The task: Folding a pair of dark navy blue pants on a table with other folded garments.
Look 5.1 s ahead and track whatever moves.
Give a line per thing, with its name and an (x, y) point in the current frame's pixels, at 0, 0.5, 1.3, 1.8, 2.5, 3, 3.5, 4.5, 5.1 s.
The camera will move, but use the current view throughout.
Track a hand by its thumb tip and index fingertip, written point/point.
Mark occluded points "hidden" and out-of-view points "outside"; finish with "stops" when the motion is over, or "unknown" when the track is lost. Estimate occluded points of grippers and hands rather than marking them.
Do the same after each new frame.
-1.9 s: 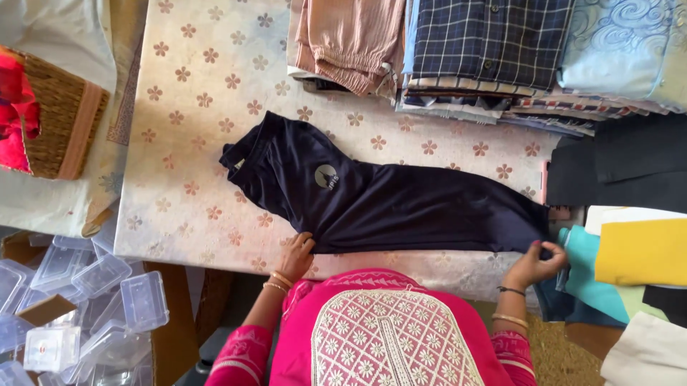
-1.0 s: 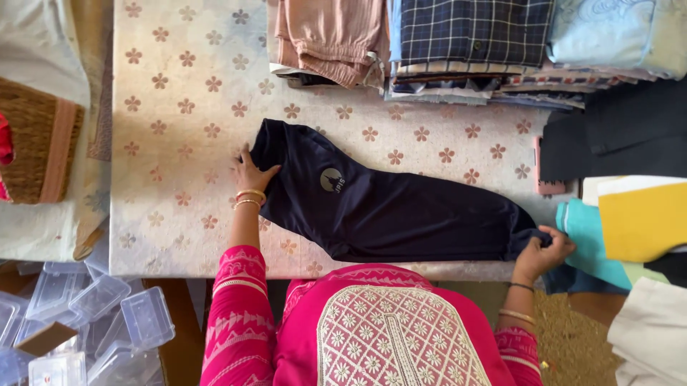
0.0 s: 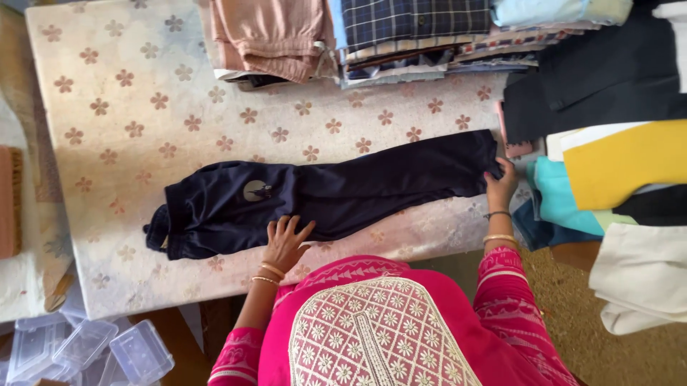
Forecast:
dark navy blue pants: (327, 197) (326, 208) (338, 205) (333, 203) (335, 205) (326, 212) (324, 211) (319, 212) (318, 207)
left hand: (306, 244)/(308, 223) (289, 269)/(294, 259) (326, 262)/(322, 254) (319, 261)/(317, 254) (315, 268)/(319, 262) (224, 212)/(208, 207) (182, 214)/(175, 214) (154, 197)/(149, 200) (184, 179)/(176, 176)
right hand: (484, 171)/(496, 158) (490, 188)/(495, 173) (494, 150)/(513, 133) (506, 170)/(514, 169) (502, 172)/(515, 165) (402, 165)/(403, 153) (380, 168)/(385, 151) stops

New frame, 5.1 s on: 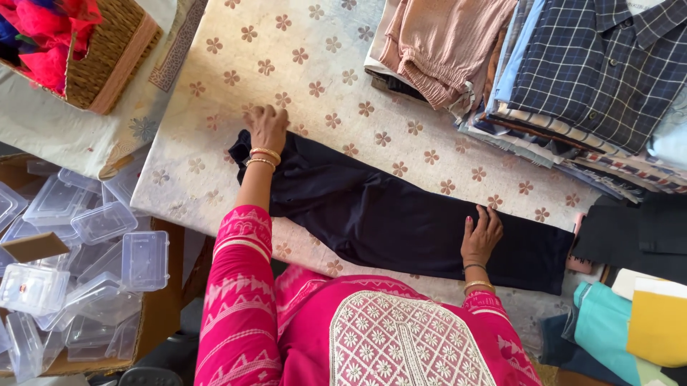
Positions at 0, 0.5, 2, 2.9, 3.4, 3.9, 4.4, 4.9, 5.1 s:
dark navy blue pants: (392, 220) (392, 219) (384, 219) (381, 210) (388, 215) (389, 216) (383, 215) stops
left hand: (290, 128)/(285, 121) (268, 185)/(259, 164) (312, 169)/(301, 160) (286, 175)/(265, 153) (275, 123)/(268, 126) (257, 153)/(234, 133) (228, 184)/(214, 175) (307, 226)/(304, 205) (277, 211)/(283, 201)
right hand: (467, 216)/(478, 205) (466, 215)/(477, 204) (366, 177)/(374, 174) (394, 158)/(400, 158) (472, 220)/(482, 211) (519, 230)/(533, 224) (514, 250)/(534, 241) (441, 221)/(443, 210) (392, 210)/(388, 187)

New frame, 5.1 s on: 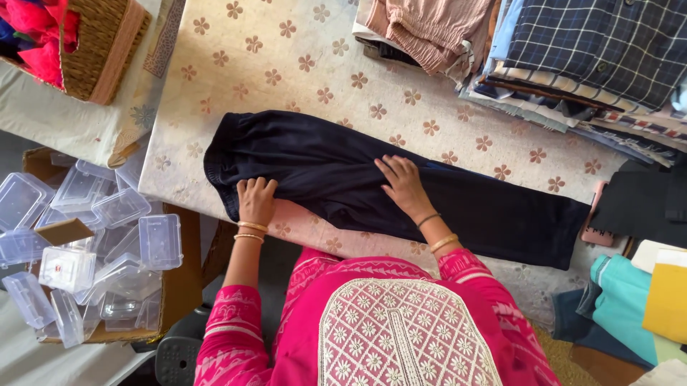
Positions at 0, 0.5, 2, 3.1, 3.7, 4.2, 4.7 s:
dark navy blue pants: (376, 188) (379, 187) (378, 190) (384, 193) (386, 191) stops
left hand: (268, 191)/(273, 181) (244, 188)/(254, 193) (225, 139)/(217, 134) (317, 137)/(318, 131) (348, 132)/(348, 126) (360, 189)/(355, 164) (359, 195)/(354, 162)
right hand: (384, 186)/(378, 162) (373, 218)/(376, 210) (541, 229)/(556, 230) (549, 225)/(572, 225) (554, 234)/(572, 234) (552, 223)/(576, 220) (574, 210)/(587, 213)

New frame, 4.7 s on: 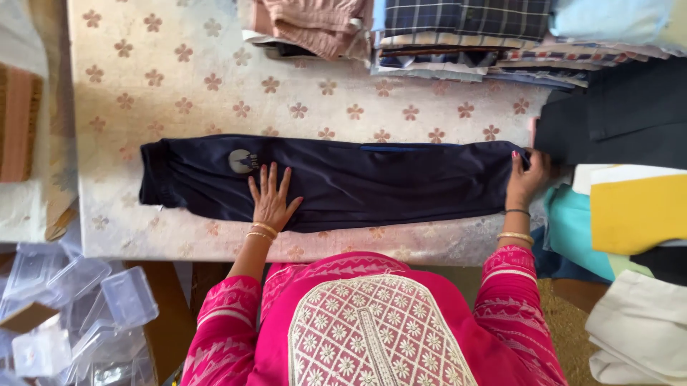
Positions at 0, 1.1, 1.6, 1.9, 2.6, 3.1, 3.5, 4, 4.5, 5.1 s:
dark navy blue pants: (331, 184) (330, 182) (323, 184) (317, 184) (303, 182) (302, 184) (300, 185) (305, 183) (318, 185) (333, 181)
left hand: (303, 198)/(287, 168) (289, 219)/(289, 209) (290, 239)/(295, 217) (291, 236)/(295, 225) (206, 205)/(191, 187) (233, 169)/(215, 144) (216, 168)/(197, 146) (278, 223)/(273, 214) (276, 228)/(283, 221) (330, 215)/(330, 195)
right hand: (510, 152)/(523, 151) (506, 180)/(515, 166) (376, 164)/(373, 156) (328, 150)/(330, 142) (315, 190)/(313, 161) (318, 189)/(315, 163) (317, 192)/(314, 169) (304, 209)/(303, 203) (334, 221)/(324, 214) (488, 189)/(507, 187)

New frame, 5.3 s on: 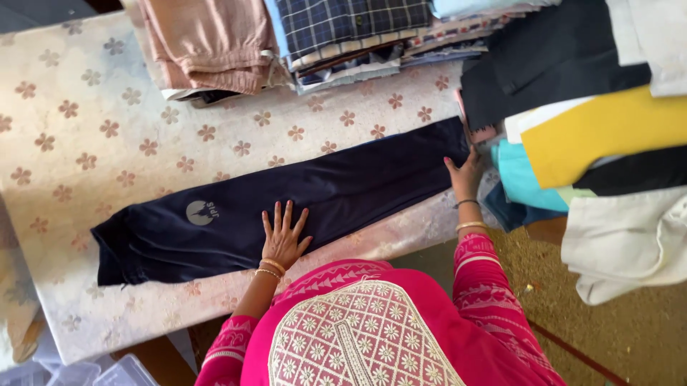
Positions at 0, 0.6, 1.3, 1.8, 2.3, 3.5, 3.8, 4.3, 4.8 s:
dark navy blue pants: (292, 206) (296, 208) (308, 211) (275, 214) (260, 220) stops
left hand: (311, 237)/(304, 208) (310, 240)/(304, 211) (289, 232)/(294, 224) (224, 229)/(226, 221) (199, 240)/(183, 230) (334, 262)/(343, 232) (349, 247)/(352, 220) (324, 238)/(320, 212) (218, 222)/(188, 210)
right hand: (447, 157)/(474, 144) (456, 148)/(466, 127) (410, 160)/(411, 129) (280, 253)/(261, 236) (345, 177)/(341, 165) (324, 152)/(327, 146) (331, 155)/(333, 148) (326, 179)/(325, 161) (325, 206)/(328, 179)

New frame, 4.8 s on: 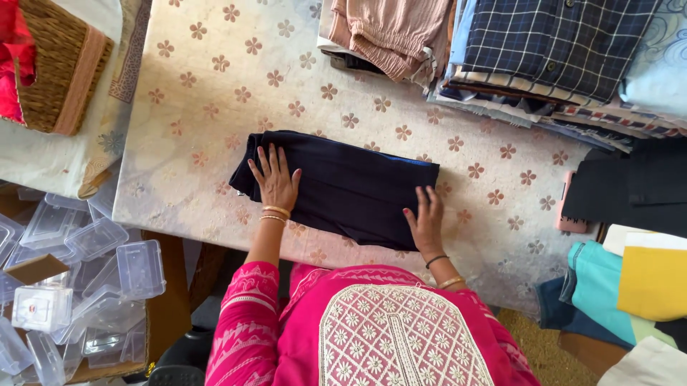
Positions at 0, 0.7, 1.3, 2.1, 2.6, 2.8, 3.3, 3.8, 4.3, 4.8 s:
dark navy blue pants: (341, 190) (343, 186) (411, 188) (370, 186) (364, 186) (366, 185) (362, 186) (362, 186) (361, 187) (362, 180)
left hand: (303, 170)/(285, 147) (331, 177)/(315, 147) (374, 198)/(371, 166) (344, 181)/(342, 167) (332, 167)/(315, 150) (342, 149)/(321, 133) (331, 152)/(319, 139) (357, 181)/(347, 151) (344, 219)/(343, 195) (336, 221)/(339, 195)
right hand: (405, 208)/(421, 186) (427, 199)/(430, 189) (493, 200)/(500, 185) (370, 204)/(365, 191) (395, 183)/(402, 164) (397, 160)/(407, 136) (395, 150)/(402, 138) (404, 158)/(413, 132) (410, 203)/(382, 197) (395, 202)/(386, 191)

